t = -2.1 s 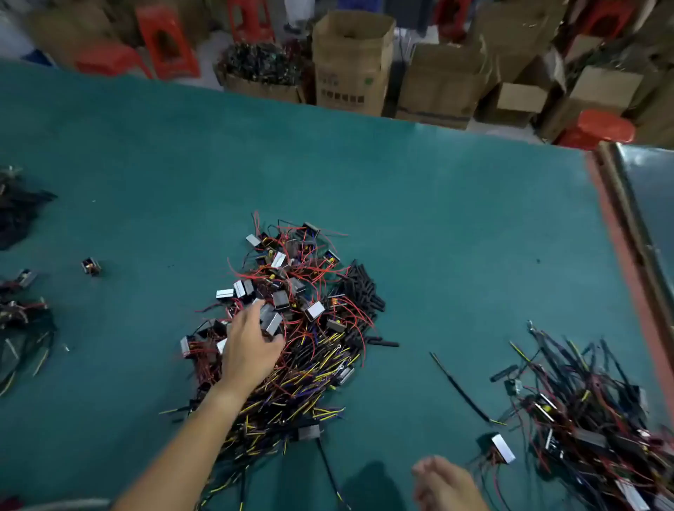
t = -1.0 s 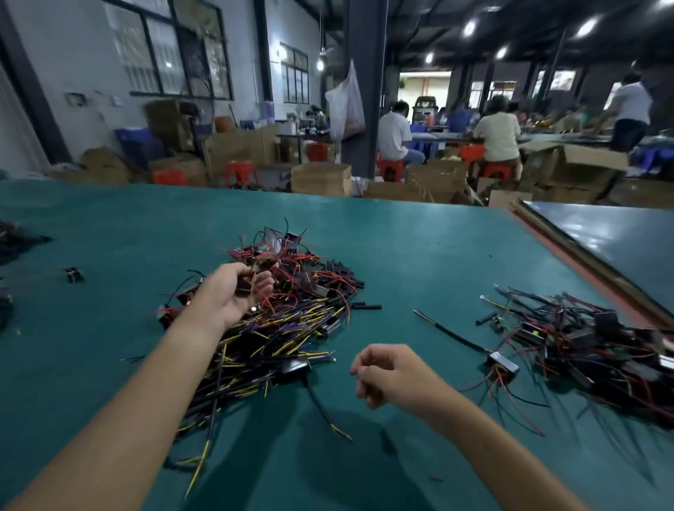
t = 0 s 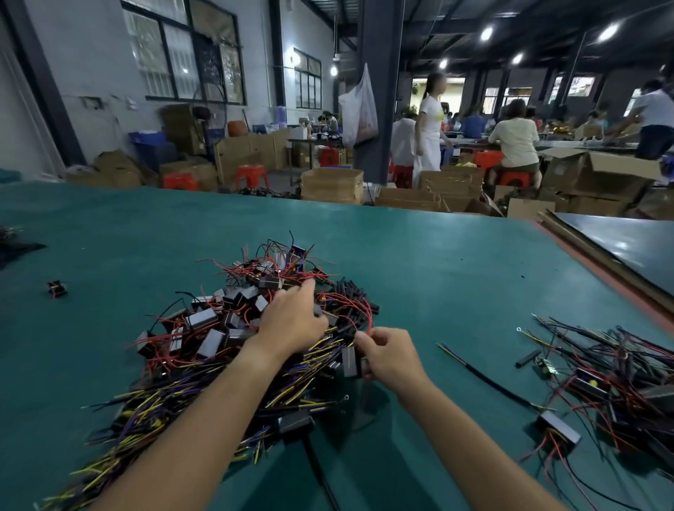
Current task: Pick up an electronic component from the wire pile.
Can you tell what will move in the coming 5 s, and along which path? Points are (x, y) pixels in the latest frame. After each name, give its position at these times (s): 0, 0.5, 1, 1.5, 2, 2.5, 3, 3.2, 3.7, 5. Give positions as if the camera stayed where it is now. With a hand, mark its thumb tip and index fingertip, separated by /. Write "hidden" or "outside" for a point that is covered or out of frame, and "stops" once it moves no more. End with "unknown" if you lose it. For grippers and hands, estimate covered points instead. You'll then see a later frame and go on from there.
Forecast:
small grey-cased electronic module with red and black wires: hidden (297, 261) (291, 282) (373, 250) (492, 222) (439, 371) (438, 378) (436, 380) (435, 395) (434, 403)
small grey-cased electronic module with red and black wires: hidden hidden hidden (362, 351) (418, 346) (450, 464) (455, 479) (446, 485) (452, 486) (419, 457)
small grey-cased electronic module with red and black wires: (351, 360) (361, 353) (371, 346) stops
left hand: (320, 313)/(309, 283) (284, 257)/(305, 266) (278, 276)/(301, 278) (279, 304)/(283, 296) (433, 368)/(428, 340) (416, 413)/(410, 394) (409, 390)/(411, 394) (419, 404)/(421, 382) (423, 403)/(429, 396) (411, 371)/(412, 375)
right hand: (357, 331)/(363, 357) (338, 335)/(339, 306) (290, 323)/(290, 304) (346, 275)/(331, 284) (453, 246)/(427, 263) (426, 395)/(417, 392) (427, 407)/(421, 408) (423, 400)/(421, 402) (437, 390)/(431, 380) (449, 379)/(460, 385)

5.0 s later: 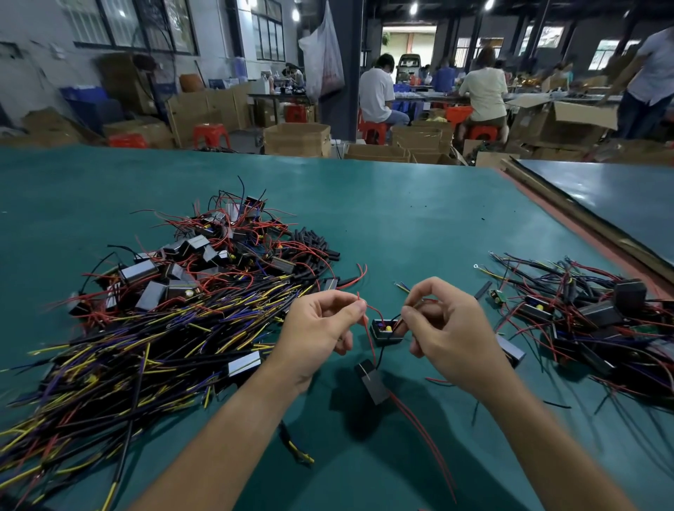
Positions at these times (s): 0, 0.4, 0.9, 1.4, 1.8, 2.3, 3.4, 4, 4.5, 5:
small grey-cased electronic module with red and black wires: (386, 331) (380, 330) (378, 364) (376, 368) (377, 367) (378, 372) (377, 375) (378, 378) (379, 384) (376, 377)
small grey-cased electronic module with red and black wires: (372, 381) (372, 385) (376, 393) (368, 394) (371, 394) (373, 396) (373, 402) (374, 402) (379, 417) (380, 413)
left hand: (364, 303)/(365, 307) (359, 300)/(363, 299) (370, 306)/(369, 305) (380, 317)/(382, 318) (390, 326)/(384, 314) (392, 330)/(384, 325) (393, 336)/(398, 341) (391, 330)/(386, 344) (401, 344)/(399, 348) (389, 318)/(394, 319)
right hand: (402, 307)/(411, 310) (400, 308)/(397, 315) (395, 317)/(396, 318) (392, 326)/(399, 328) (390, 316)/(391, 314) (389, 319)/(388, 326) (391, 317)/(389, 323) (393, 318)/(389, 326) (398, 328)/(393, 336) (401, 323)/(398, 331)

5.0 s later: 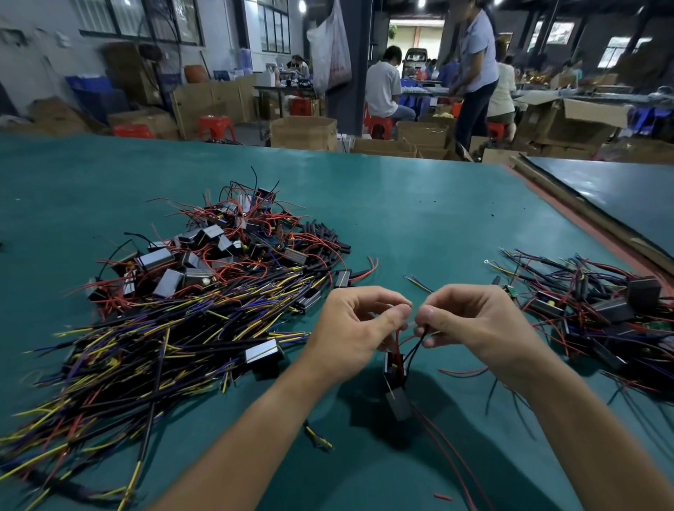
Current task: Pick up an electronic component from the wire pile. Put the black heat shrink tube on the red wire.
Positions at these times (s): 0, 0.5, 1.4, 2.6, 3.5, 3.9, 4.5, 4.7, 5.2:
small grey-cased electronic module with red and black wires: (398, 402) (396, 400) (388, 401) (370, 388) stops
left hand: (406, 310)/(412, 311) (401, 306)/(407, 309) (413, 322)/(405, 330) (398, 311)/(400, 311) (410, 328)/(410, 325) (410, 326)/(410, 325) (409, 326)/(409, 323) (409, 325)/(408, 324) (409, 332)/(405, 326)
right hand: (420, 315)/(417, 323) (422, 315)/(421, 324) (359, 239)/(352, 248) (422, 296)/(418, 290) (421, 299)/(418, 298) (422, 300)/(419, 299) stops

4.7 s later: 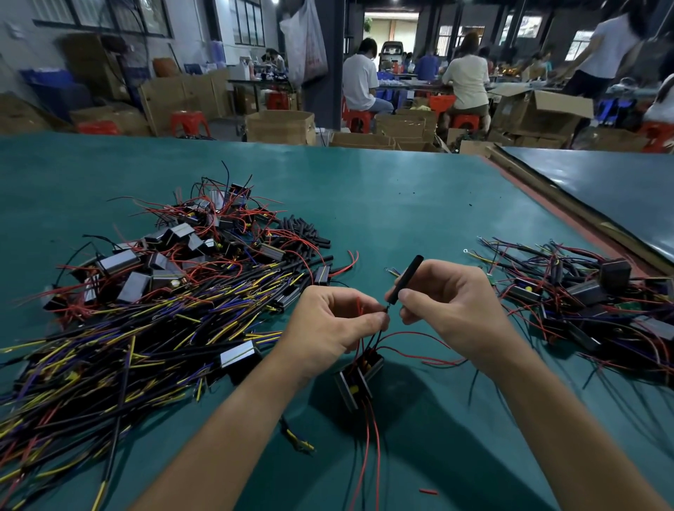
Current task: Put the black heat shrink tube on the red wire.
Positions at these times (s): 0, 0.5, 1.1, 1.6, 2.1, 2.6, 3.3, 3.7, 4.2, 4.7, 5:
black heat shrink tube: (405, 279) (412, 280) (460, 272) (454, 277) (447, 294) (449, 295) (438, 305) (446, 294) (443, 302) (441, 298) (442, 304)
left hand: (388, 319)/(387, 318) (388, 327)/(384, 321) (372, 306)/(387, 305) (385, 314)/(390, 307) (387, 318)/(399, 321) (389, 320)/(397, 316) (384, 323)/(392, 329) (385, 320)/(389, 326) (388, 323)/(392, 326) (383, 319)/(387, 324) (382, 318)/(391, 323)
right hand: (400, 293)/(395, 292) (405, 294)/(398, 295) (443, 297)/(443, 285) (422, 272)/(412, 289) (385, 304)/(399, 314) (392, 307)/(395, 313) (391, 310)/(400, 324) (396, 314)/(399, 324) (400, 324)/(403, 339) (398, 311)/(403, 327) (391, 305)/(397, 323)

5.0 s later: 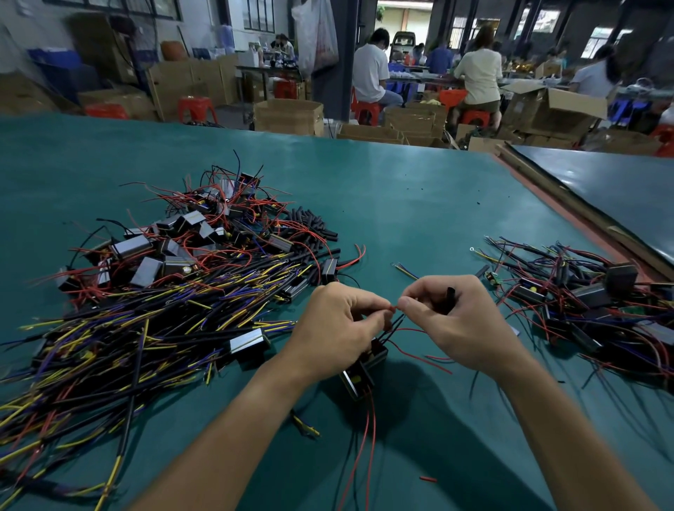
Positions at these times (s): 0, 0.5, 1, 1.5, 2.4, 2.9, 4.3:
black heat shrink tube: (449, 300) (451, 297) (445, 298) (443, 298) (442, 304) (436, 315) (451, 298)
left hand: (388, 311)/(396, 317) (394, 317)/(409, 311) (396, 315)/(400, 314) (400, 318)/(400, 316) (384, 304)/(390, 316) (400, 332)/(400, 331) (392, 315)/(396, 325)
right hand: (398, 299)/(403, 317) (395, 300)/(407, 312) (395, 300)/(408, 321) (394, 300)/(407, 319) (393, 303)/(391, 301) (402, 338)/(410, 346) (397, 308)/(403, 323)

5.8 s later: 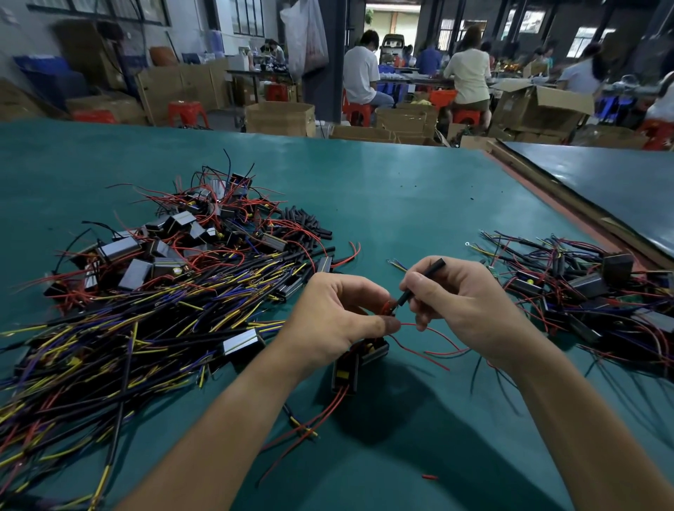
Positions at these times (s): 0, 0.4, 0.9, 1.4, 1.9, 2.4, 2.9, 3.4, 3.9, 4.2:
black heat shrink tube: (420, 281) (420, 286) (418, 288) (421, 286) (416, 289) (406, 295) (396, 306) (390, 324) (379, 314) (380, 317)
left hand: (402, 328)/(396, 309) (400, 332)/(391, 308) (401, 332)/(376, 292) (406, 336)/(393, 319) (399, 339)/(395, 325) (395, 334)/(381, 321) (368, 345)/(365, 325) (362, 357)/(378, 333) (367, 351)/(375, 334) (370, 350)/(374, 331)
right hand: (405, 276)/(404, 292) (404, 282)/(400, 296) (405, 286)/(400, 301) (409, 287)/(408, 295) (404, 291)/(409, 292) (393, 300)/(404, 304) (380, 311)/(391, 314) (379, 335)/(379, 337) (373, 313)/(381, 304) (373, 319)/(387, 325)

